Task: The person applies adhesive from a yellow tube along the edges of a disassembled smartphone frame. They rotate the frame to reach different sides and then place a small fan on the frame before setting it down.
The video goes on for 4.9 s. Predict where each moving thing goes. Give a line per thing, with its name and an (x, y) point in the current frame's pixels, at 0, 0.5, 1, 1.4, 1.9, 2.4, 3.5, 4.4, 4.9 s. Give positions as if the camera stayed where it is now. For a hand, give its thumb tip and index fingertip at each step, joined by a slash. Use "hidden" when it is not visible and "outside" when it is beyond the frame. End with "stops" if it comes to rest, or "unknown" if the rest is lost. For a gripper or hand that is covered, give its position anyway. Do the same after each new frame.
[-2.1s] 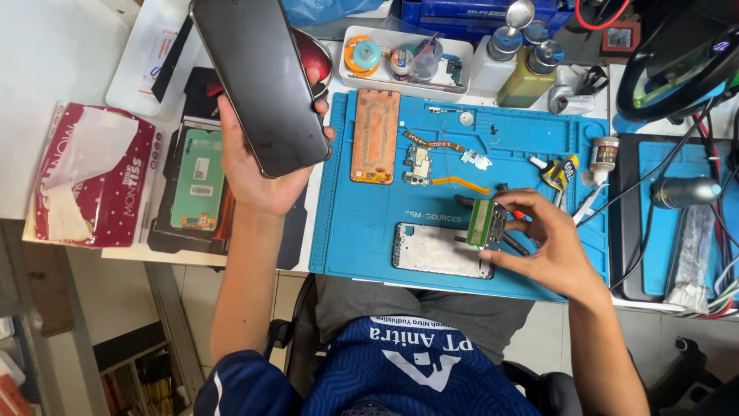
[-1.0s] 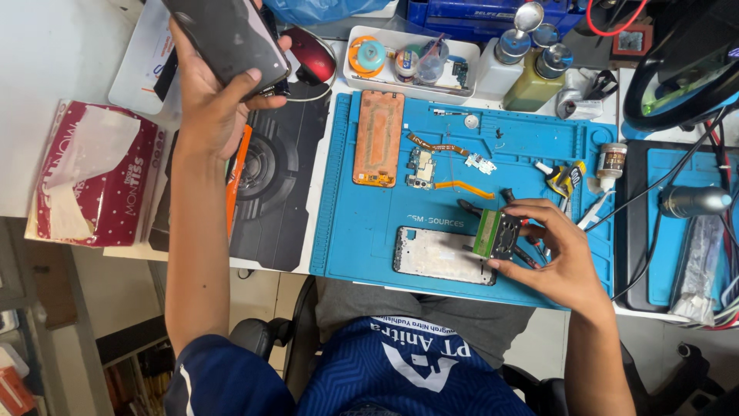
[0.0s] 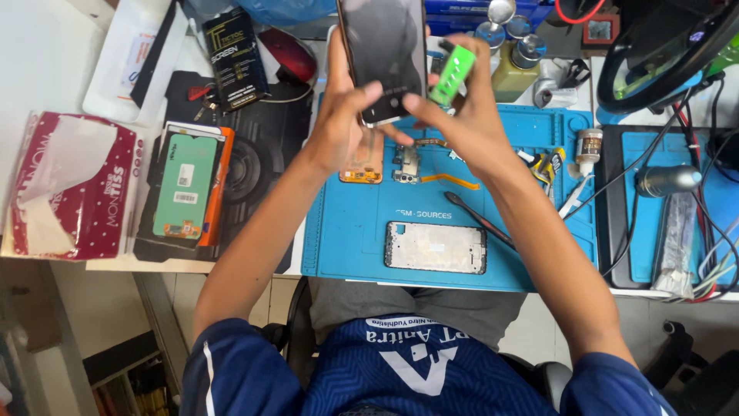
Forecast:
black smartphone: (385, 49) (338, 29) (332, 31) (300, 24) (238, 6) (251, 6) (271, 10) stops
small green and black fan: (451, 75) (406, 46) (422, 49) (487, 115) (553, 190) (548, 219) (454, 248) stops
left hand: (377, 86)/(358, 7) (333, 64)/outside (323, 54)/outside (289, 25)/outside outside outside outside outside outside
right hand: (402, 101)/(446, 29) (353, 82)/(395, 4) (367, 82)/(410, 5) (443, 147)/(474, 75) (521, 218)/(551, 163) (525, 238)/(541, 192) (447, 281)/(452, 220) stops

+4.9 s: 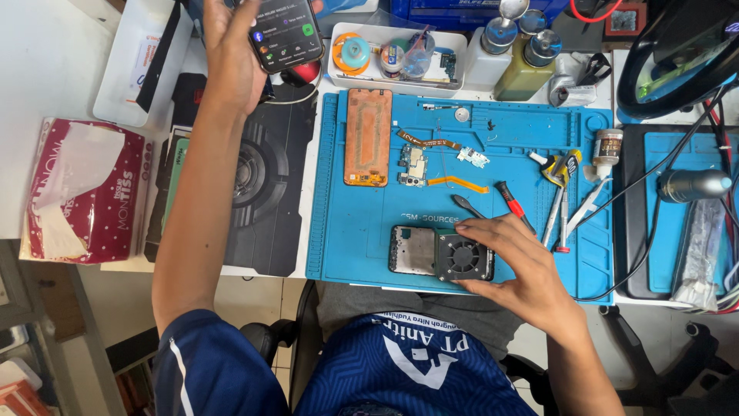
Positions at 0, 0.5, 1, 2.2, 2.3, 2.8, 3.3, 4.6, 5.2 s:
black smartphone: (277, 20) (277, 20) (265, 22) (253, 15) (254, 15) (260, 25) (200, 37) (216, 37) (218, 46)
small green and black fan: (463, 257) (463, 256) (463, 254) (460, 254) (462, 254) (463, 254) (475, 239) (473, 242) (472, 245)
left hand: outside outside outside (262, 26)/outside (254, 29)/outside (241, 42)/outside (135, 16)/outside (235, 67)/outside (208, 36)/(196, 10)
right hand: (457, 288)/(461, 228) (455, 287)/(461, 226) (456, 287)/(462, 226) (455, 286)/(459, 227) (456, 286)/(460, 227) (452, 283)/(459, 223) (462, 261)/(482, 208) (467, 267)/(482, 215) (465, 268)/(480, 216)

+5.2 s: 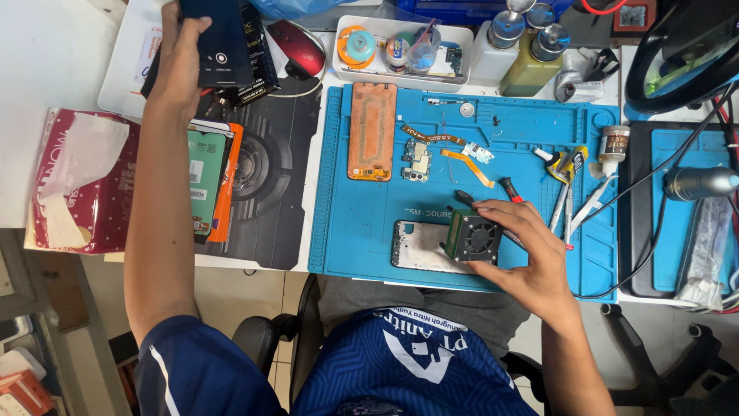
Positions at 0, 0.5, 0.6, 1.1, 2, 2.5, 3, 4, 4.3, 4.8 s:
black smartphone: (215, 35) (229, 53) (228, 56) (239, 62) stops
small green and black fan: (473, 239) (467, 241) (466, 241) (469, 239) (465, 205) (460, 216) (513, 207) (539, 236) (511, 236) (469, 245)
left hand: (205, 25)/outside (199, 25)/(204, 31) (199, 28)/(207, 47) (204, 34)/(186, 27) (355, 204)/(356, 194) (395, 273)/(382, 191) (400, 276)/(398, 183) (400, 272)/(381, 180) (387, 265)/(387, 181) (356, 209)/(350, 159)
right hand: (467, 263)/(482, 211) (462, 268)/(473, 216) (462, 268)/(473, 216) (464, 265)/(478, 214) (450, 243)/(463, 185) (456, 241)/(471, 183) (497, 240)/(530, 179) (514, 262)/(562, 208) (492, 261)/(527, 205) (466, 272)/(473, 218)

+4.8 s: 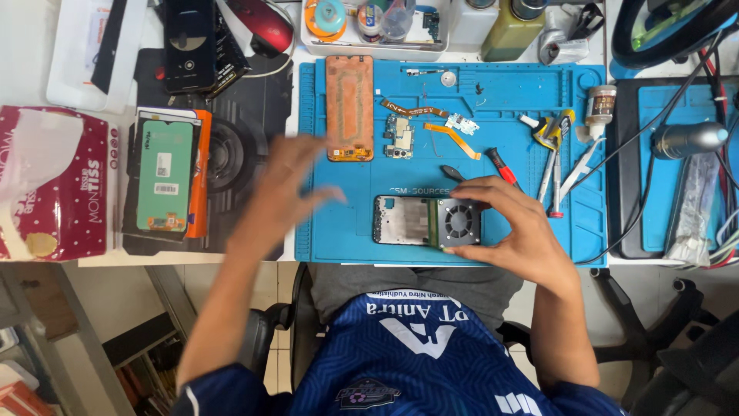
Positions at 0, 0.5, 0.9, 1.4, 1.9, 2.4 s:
black smartphone: (189, 43) (189, 43) (178, 16) outside outside outside
left hand: (337, 194)/(326, 141) (199, 35)/outside (200, 48)/(134, 24) outside outside outside

